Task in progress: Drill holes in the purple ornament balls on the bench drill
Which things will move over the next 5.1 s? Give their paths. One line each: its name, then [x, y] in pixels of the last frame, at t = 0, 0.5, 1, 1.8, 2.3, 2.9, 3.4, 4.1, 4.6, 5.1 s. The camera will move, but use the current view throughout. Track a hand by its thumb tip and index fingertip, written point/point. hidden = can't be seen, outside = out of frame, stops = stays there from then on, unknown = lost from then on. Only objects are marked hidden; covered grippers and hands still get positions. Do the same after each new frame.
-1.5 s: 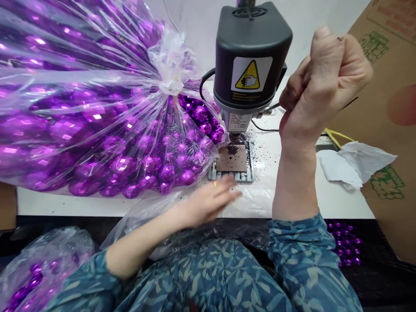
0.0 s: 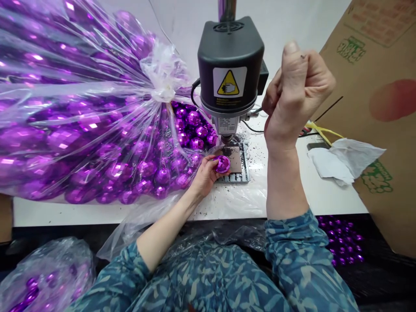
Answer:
purple faceted ornament ball: [223, 165] [214, 153] [221, 152] [226, 156] [226, 156] [227, 156] [226, 157] [222, 194] hidden hidden
metal drill feed lever: [258, 110] [258, 111] [257, 113] [258, 112] [255, 113] [255, 117] [256, 120] [255, 116] [255, 113] [253, 111]
left hand: [217, 159]/[216, 153] [219, 155]/[210, 147] [225, 159]/[218, 146] [230, 162]/[224, 148] [231, 162]/[224, 150] [231, 163]/[224, 149] [231, 163]/[225, 150] [227, 202]/[226, 188] [220, 241]/[231, 240] [208, 147]/[209, 144]
right hand: [330, 17]/[289, 89] [329, 19]/[288, 96] [334, 18]/[288, 96] [336, 24]/[291, 97] [306, 53]/[287, 116] [282, 110]/[279, 142] [272, 129]/[273, 149] unknown

